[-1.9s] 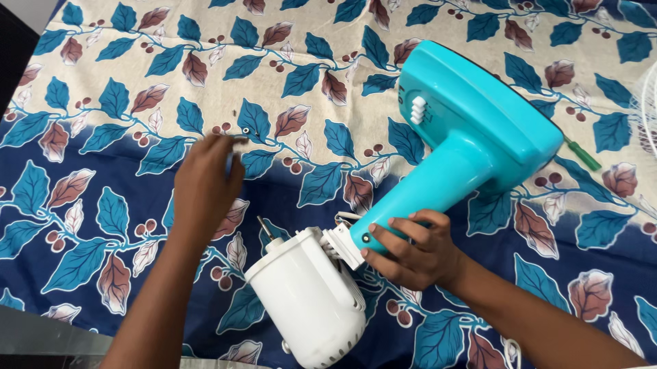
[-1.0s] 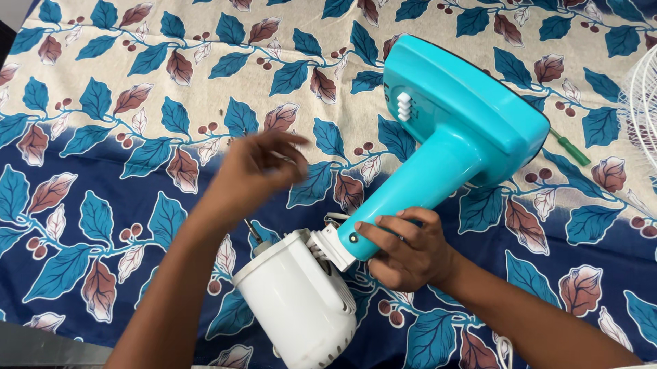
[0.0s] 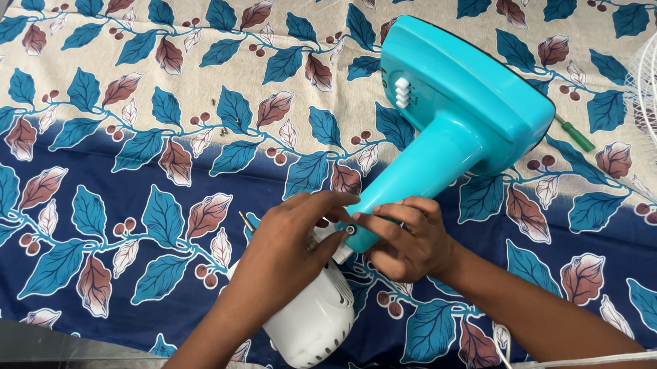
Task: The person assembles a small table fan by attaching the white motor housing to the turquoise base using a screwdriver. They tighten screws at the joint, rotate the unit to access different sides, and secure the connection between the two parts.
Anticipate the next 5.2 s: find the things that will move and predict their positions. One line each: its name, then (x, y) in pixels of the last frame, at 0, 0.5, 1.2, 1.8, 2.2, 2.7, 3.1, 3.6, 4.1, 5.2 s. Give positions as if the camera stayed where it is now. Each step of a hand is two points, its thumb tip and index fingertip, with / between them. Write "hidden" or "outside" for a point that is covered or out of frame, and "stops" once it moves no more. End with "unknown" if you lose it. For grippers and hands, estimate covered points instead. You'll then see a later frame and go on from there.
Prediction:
turquoise table fan with white motor housing: (417, 172) (415, 170) (415, 173) (415, 173) (415, 172) (416, 162) (431, 177) (436, 183) (436, 196) (436, 200)
small metal nut: (350, 230) (348, 229) (348, 231) (348, 229) (338, 226) (338, 226) (338, 226) (338, 226) (338, 226) (330, 235)
left hand: (345, 238)/(355, 198) (348, 238)/(351, 196) (353, 241)/(355, 193) (351, 240)/(358, 198) (339, 260)/(338, 204) (399, 305)/(363, 251) (380, 264)/(321, 228) (325, 224)/(347, 214) (331, 232)/(352, 223) (337, 233)/(359, 228)
right hand: (364, 239)/(377, 251) (356, 250)/(371, 256) (357, 246)/(372, 256) (358, 245)/(371, 256) (363, 246)/(368, 256) (361, 232)/(352, 209) (347, 238)/(355, 209) (356, 235)/(354, 214) (358, 245)/(355, 226) (351, 237)/(346, 221)

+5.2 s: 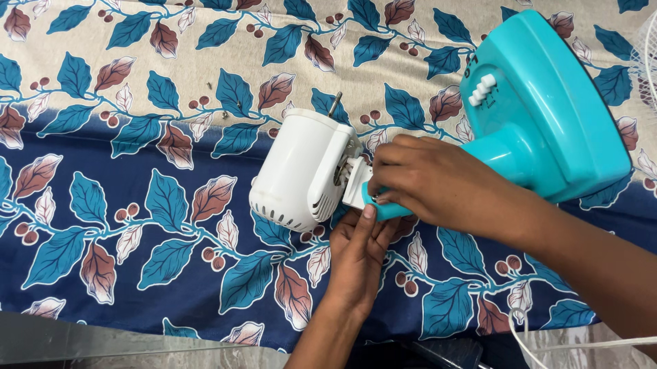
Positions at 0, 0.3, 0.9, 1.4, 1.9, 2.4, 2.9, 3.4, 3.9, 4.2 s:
right hand: (383, 206)/(377, 191) (383, 205)/(376, 194) (389, 207)/(377, 192) (382, 205)/(389, 187) (385, 205)/(387, 190) (416, 197)/(384, 192) (384, 204)/(381, 194) (376, 204)/(378, 190) (395, 200)/(384, 189) (391, 202)/(380, 186)

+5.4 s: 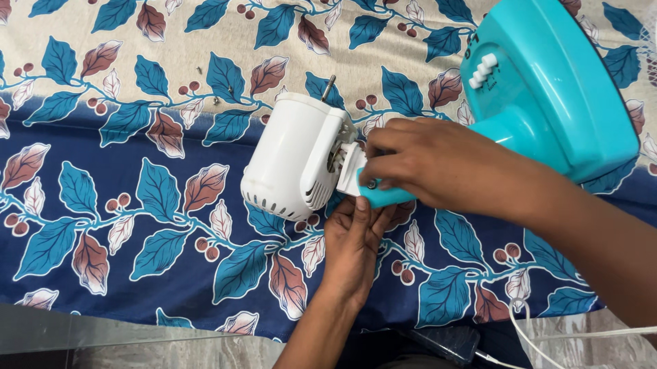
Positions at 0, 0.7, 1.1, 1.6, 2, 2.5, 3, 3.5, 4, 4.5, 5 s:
green-handled screwdriver: hidden hidden hidden hidden hidden hidden hidden (602, 75) (612, 64) (525, 187) (412, 138)
right hand: (391, 193)/(370, 181) (393, 185)/(368, 181) (394, 184)/(369, 183) (394, 191)/(374, 178) (394, 221)/(371, 168) (388, 202)/(374, 183) (382, 185)/(377, 171) outside (607, 73)/(612, 63) (505, 202)/(510, 173) (408, 139)/(406, 141)

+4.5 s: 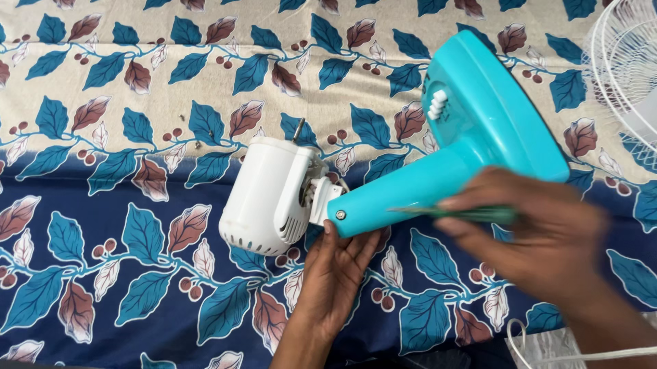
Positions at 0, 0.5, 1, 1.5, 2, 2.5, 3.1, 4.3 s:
green-handled screwdriver: (464, 213) (371, 173) (373, 172) (384, 170) (388, 182) (373, 175) (387, 183) hidden
left hand: (325, 222)/(356, 215) (334, 226)/(359, 214) (336, 224)/(356, 210) (338, 225)/(358, 210) (336, 224)/(356, 209) (336, 225)/(356, 210) (337, 225)/(355, 209) (256, 279)/(213, 249)
right hand: (450, 227)/(449, 202) (365, 175)/(365, 176) (369, 166)/(367, 169) (383, 151)/(380, 164) (375, 157)/(377, 175) (369, 161)/(368, 170) (376, 157)/(382, 180) (369, 199)/(356, 182)

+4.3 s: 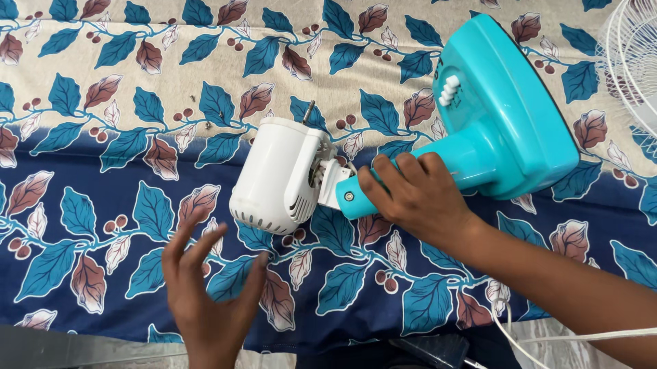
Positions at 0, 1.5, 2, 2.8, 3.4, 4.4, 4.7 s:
turquoise table fan with white motor housing: (433, 167) (431, 113) (419, 52) (471, 63) (452, 56) (417, 29) (415, 29)
green-handled screwdriver: hidden hidden hidden hidden (525, 23) outside outside
left hand: (263, 261)/(221, 229) (295, 228)/(164, 193) (219, 105)/outside unknown
right hand: (377, 185)/(365, 167) (409, 152)/(401, 100) (400, 84)/(389, 20) (464, 50)/outside (513, 41)/(504, 9) outside outside

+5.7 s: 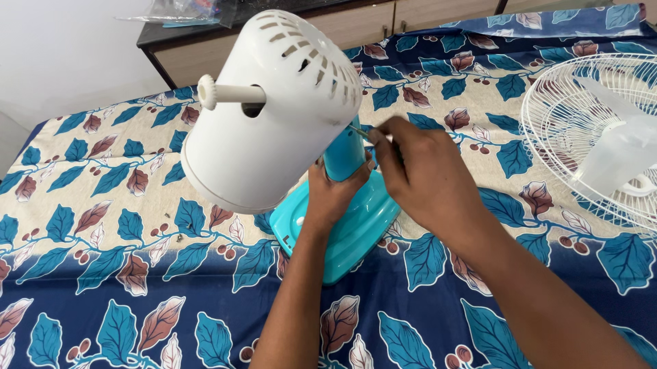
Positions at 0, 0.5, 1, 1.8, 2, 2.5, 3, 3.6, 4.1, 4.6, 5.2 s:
green-handled screwdriver: (382, 141) (381, 143) (378, 135) (376, 141) (382, 141) (375, 140) (372, 138) (383, 148) (374, 141) (371, 138) (369, 138)
right hand: (383, 145)/(379, 146) (372, 146)/(370, 143) (380, 148)/(381, 133) (369, 150)/(370, 136) (372, 134)/(363, 147) (369, 148)/(379, 142) (370, 152)/(371, 136) (373, 157)/(379, 142) (373, 143)/(377, 155) (370, 148)/(378, 140) (368, 147)/(375, 140)

